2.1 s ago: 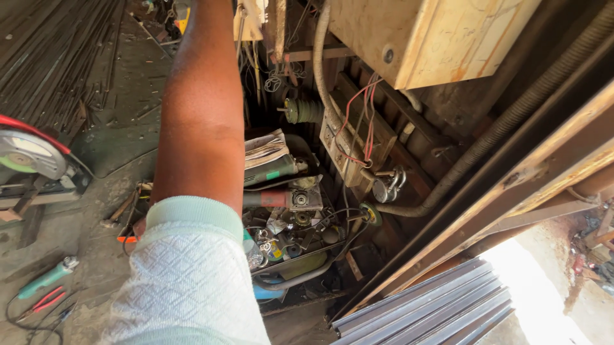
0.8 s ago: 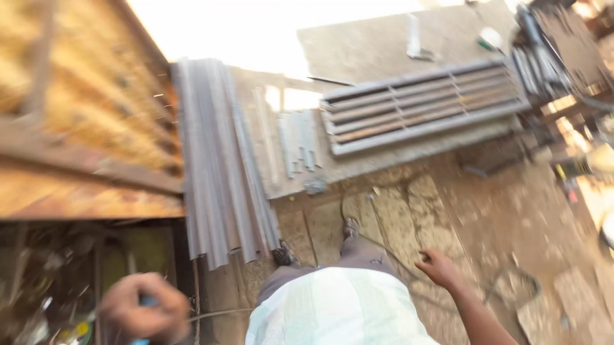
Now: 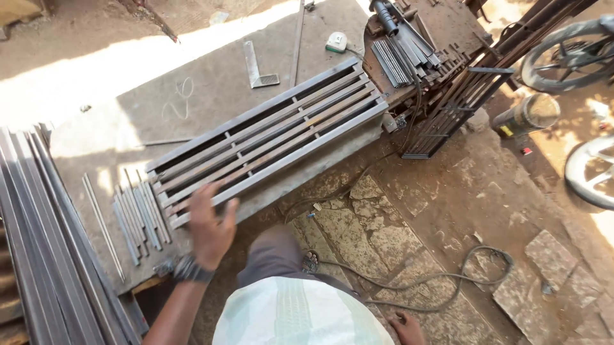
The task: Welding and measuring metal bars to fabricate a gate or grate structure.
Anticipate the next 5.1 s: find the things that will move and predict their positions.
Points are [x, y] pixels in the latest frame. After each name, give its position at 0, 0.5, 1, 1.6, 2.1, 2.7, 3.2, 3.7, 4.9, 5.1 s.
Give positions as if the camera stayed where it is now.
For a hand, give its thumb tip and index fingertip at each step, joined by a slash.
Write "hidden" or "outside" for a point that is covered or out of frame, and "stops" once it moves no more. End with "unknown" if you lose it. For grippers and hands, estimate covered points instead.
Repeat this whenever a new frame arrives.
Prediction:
white and green tape measure: [336, 42] [336, 42] [341, 72] [383, 184] [424, 195] [417, 188] [416, 189] [417, 191] [411, 182] [411, 182]
left hand: [233, 200]/[219, 183] [347, 69]/[345, 44] [346, 68]/[352, 53] [371, 172]/[386, 156] [358, 132]/[354, 126] [357, 134]/[353, 130] [357, 134]/[352, 130] [357, 131]/[353, 127] [353, 130]/[347, 125] [353, 130]/[347, 125]

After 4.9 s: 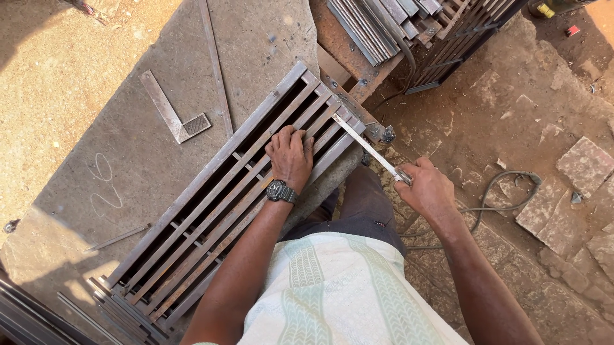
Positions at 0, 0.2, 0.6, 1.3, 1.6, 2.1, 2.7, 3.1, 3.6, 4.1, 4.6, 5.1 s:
white and green tape measure: [404, 177] [404, 177] [407, 177] [396, 169] [394, 168] [394, 168] [394, 169] [386, 158] [382, 153] [381, 154] [371, 145] [368, 144]
left hand: [312, 140]/[303, 133] [312, 140]/[303, 133] [306, 138]/[298, 130] [298, 133]/[294, 125] [297, 133]/[293, 124] [297, 134]/[293, 124] [298, 134]/[293, 125] [284, 122]/[276, 114] stops
right hand: [398, 187]/[402, 172] [398, 187]/[402, 172] [400, 187]/[403, 171] [390, 176]/[393, 160] [390, 176]/[392, 162] [389, 176]/[393, 161] [389, 176]/[392, 161] [382, 165]/[384, 149] [376, 161]/[378, 146] [377, 161]/[379, 146] [366, 153]/[370, 137] [364, 152]/[367, 137]

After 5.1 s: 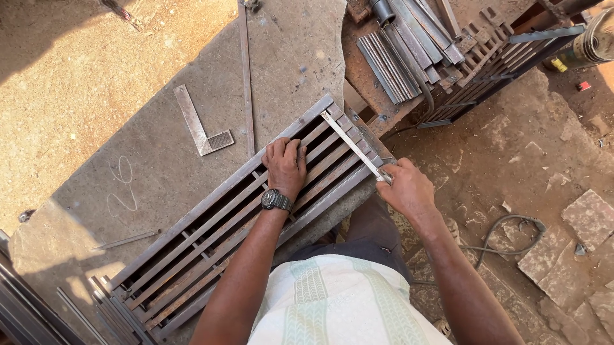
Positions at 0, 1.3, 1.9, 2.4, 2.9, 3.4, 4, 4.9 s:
white and green tape measure: [385, 177] [322, 52] [301, 62] stops
left hand: [305, 150]/[298, 142] [301, 155]/[296, 148] [295, 164]/[289, 151] [154, 290]/[143, 292] [147, 311]/[143, 305] [149, 314]/[147, 309] [134, 313]/[134, 297] [141, 302]/[137, 292]
right hand: [381, 185]/[385, 171] [321, 55]/[329, 39] [363, 155]/[365, 146] [372, 120]/[381, 120] [374, 105]/[382, 103] [372, 105]/[381, 103] [344, 138]/[347, 130] [335, 131]/[339, 124]

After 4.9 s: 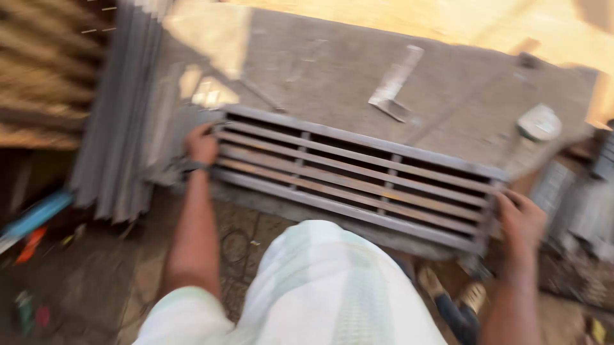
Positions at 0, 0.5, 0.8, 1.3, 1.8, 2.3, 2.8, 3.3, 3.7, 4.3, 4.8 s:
black and blue welding electrode holder: [605, 156] [605, 156] [605, 156] [605, 156] [605, 114] outside [586, 313] [535, 309] [523, 284] [517, 274] [511, 265]
left hand: [208, 134]/[211, 124] [213, 131]/[217, 124] [211, 135]/[214, 129] [218, 116]/[214, 104] [436, 184]/[436, 150] [459, 192]/[458, 153] [446, 197]/[446, 159] [455, 205]/[455, 165] stops
right hand: [500, 195]/[505, 192] [507, 197]/[513, 193] [494, 200]/[501, 197] [531, 174]/[554, 173] [579, 135]/outside [600, 201]/outside [573, 339]/outside [535, 328]/[533, 307] [507, 300]/[516, 281] [498, 287]/[511, 270] [492, 280]/[504, 263]

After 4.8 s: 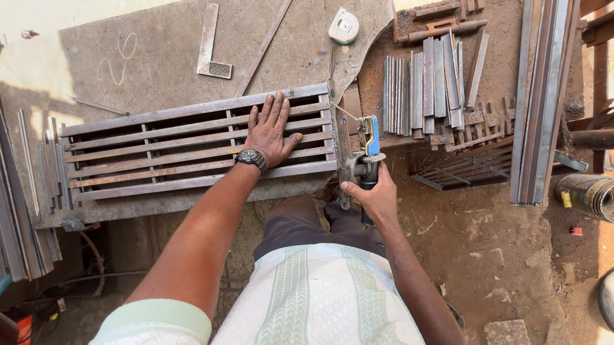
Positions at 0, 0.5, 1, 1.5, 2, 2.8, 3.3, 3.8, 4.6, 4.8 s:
black and blue welding electrode holder: [369, 163] [368, 161] [368, 161] [369, 160] [371, 159] [374, 169] [373, 169] [374, 169] [379, 179] [377, 179]
right hand: [342, 183]/[364, 164] [342, 181]/[362, 162] [342, 181]/[362, 164] [344, 179]/[360, 163] [351, 178]/[363, 160] [351, 189]/[365, 169] [350, 189]/[363, 170] [354, 190]/[364, 170] [355, 201]/[371, 177] [353, 201]/[368, 179]

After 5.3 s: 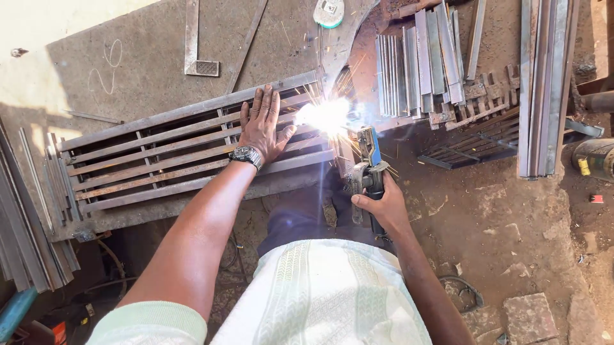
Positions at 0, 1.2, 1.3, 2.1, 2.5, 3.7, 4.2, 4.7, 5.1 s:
white and green tape measure: [328, 12] [328, 12] [328, 12] [328, 12] [328, 12] [328, 12] outside [39, 117] [120, 322]
black and blue welding electrode holder: [372, 173] [372, 186] [373, 186] [371, 186] [371, 186] [427, 203] [366, 199] [279, 194] [180, 187]
right hand: [353, 197]/[366, 173] [354, 213]/[372, 181] [353, 213]/[372, 182] [352, 213]/[369, 180] [350, 214]/[372, 180] [402, 212]/[415, 201] unknown

